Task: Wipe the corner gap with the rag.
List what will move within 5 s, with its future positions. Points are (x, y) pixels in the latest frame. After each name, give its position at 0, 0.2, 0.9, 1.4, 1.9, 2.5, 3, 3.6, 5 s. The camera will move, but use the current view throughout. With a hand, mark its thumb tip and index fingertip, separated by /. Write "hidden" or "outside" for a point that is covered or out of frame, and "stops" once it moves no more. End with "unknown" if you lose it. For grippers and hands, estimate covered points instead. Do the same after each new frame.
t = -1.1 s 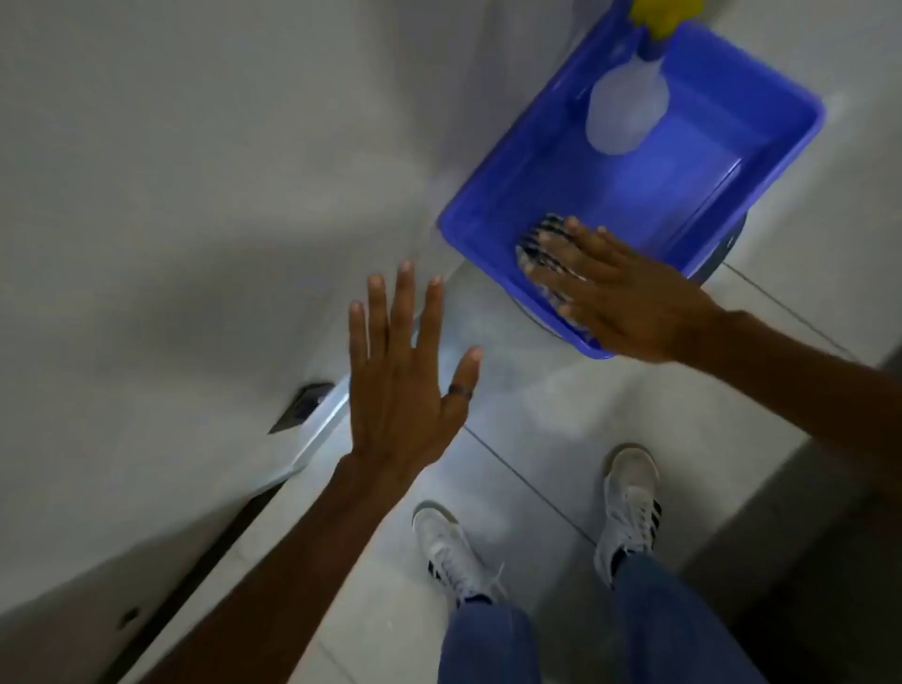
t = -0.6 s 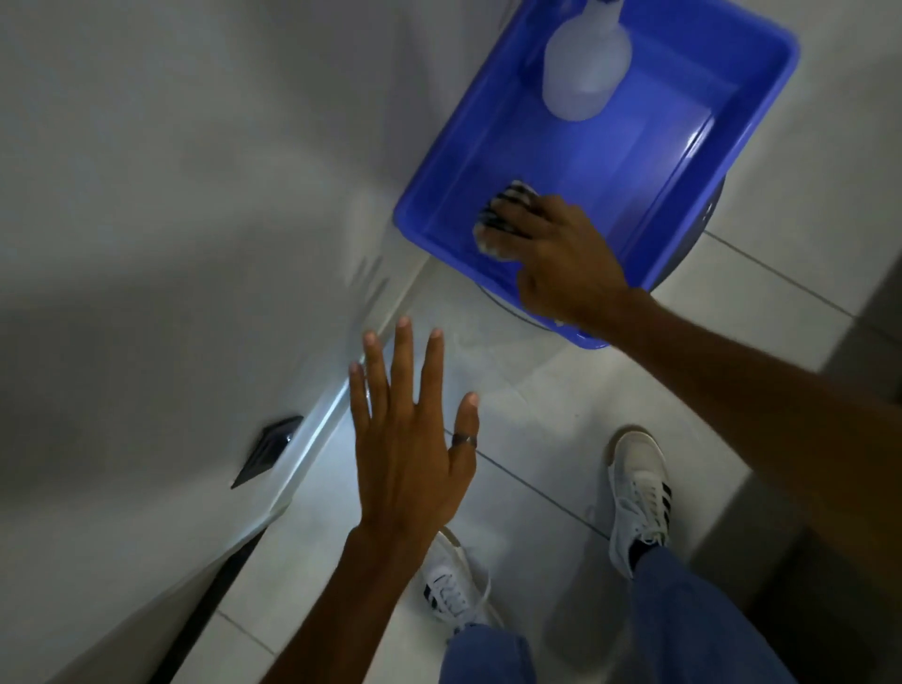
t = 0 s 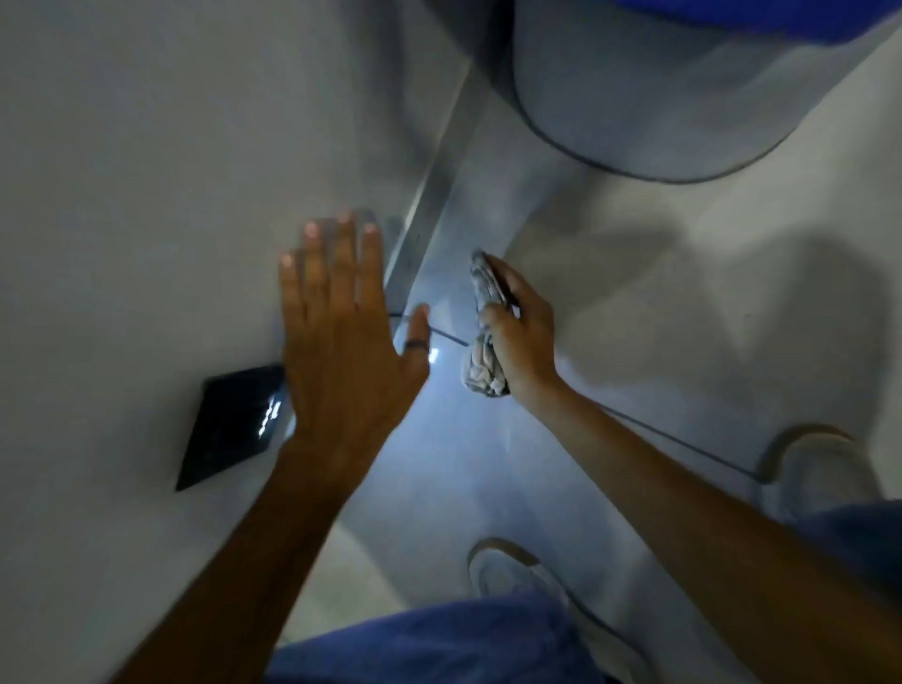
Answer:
black and white checked rag: (486, 327) (480, 247) (395, 317) (430, 232) (465, 117) (338, 474) (433, 203) (343, 455) (371, 469)
left hand: (412, 299)/(353, 222) (399, 256)/(356, 170) (340, 244)/(332, 161) (345, 233)/(330, 147) (353, 231)/(340, 143) (310, 327)/(293, 244) (310, 326)/(295, 243) (333, 295)/(315, 205) (384, 263)/(346, 176)
right hand: (487, 314)/(480, 256) (485, 232)/(487, 198) (377, 329)/(408, 285) (409, 240)/(449, 207) (460, 108)/(490, 89) (314, 501)/(354, 434) (408, 217)/(443, 192) (320, 486)/(357, 422) (351, 439)/(350, 382)

